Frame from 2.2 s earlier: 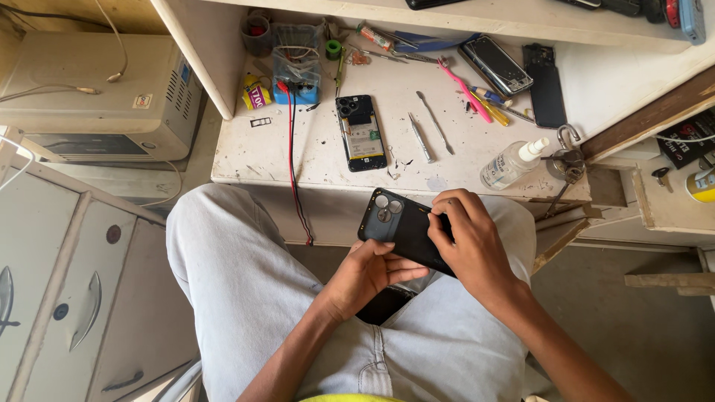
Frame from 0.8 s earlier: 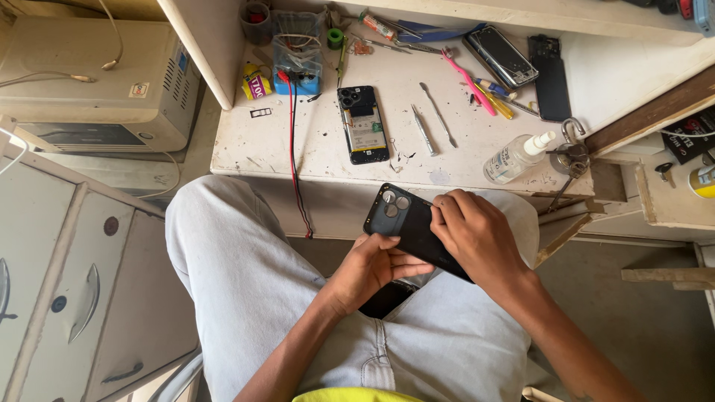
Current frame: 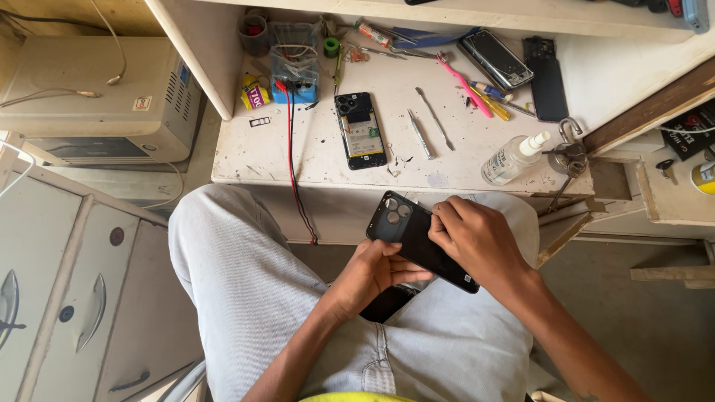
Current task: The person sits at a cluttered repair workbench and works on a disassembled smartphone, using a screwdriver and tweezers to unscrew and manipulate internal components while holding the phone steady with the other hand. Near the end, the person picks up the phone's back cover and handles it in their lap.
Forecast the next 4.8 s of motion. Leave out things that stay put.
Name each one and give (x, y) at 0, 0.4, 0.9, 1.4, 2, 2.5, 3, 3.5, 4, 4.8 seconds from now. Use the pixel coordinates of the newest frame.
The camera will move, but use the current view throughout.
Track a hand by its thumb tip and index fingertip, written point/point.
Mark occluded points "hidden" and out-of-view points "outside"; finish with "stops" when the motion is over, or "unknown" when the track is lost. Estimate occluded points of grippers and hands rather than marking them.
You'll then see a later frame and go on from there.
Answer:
right hand: (438, 219)/(443, 217) (432, 226)/(423, 208) (437, 226)/(437, 216) (437, 237)/(423, 214) (439, 236)/(429, 217) (445, 244)/(426, 217) (446, 239)/(445, 225) (438, 234)/(442, 223) (446, 239)/(437, 221) (444, 216)/(441, 213)

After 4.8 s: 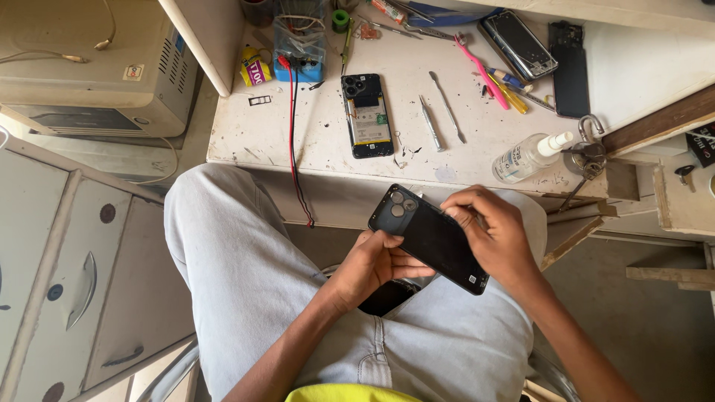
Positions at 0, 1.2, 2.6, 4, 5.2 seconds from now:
black phone back cover: (430, 239) (432, 237) (433, 236) (380, 218) (376, 219)
left hand: (396, 238)/(426, 243) (402, 239)/(427, 246) (404, 242)/(426, 248) (369, 211)/(377, 205) (375, 210)/(377, 207)
right hand: (450, 209)/(448, 206) (447, 215)/(450, 209) (446, 210)/(456, 209) (392, 129)/(406, 134) (386, 198)/(388, 195)

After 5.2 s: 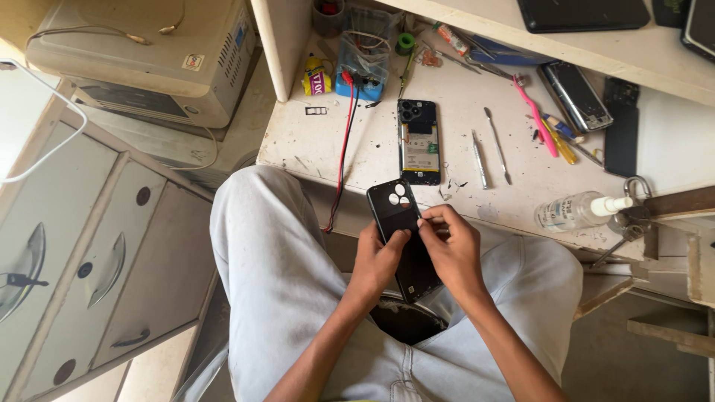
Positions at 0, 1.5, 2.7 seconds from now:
left hand: (406, 231)/(408, 228) (401, 243)/(398, 234) (406, 257)/(401, 232)
right hand: (420, 221)/(422, 218) (415, 244)/(411, 241) (415, 248)/(412, 245)

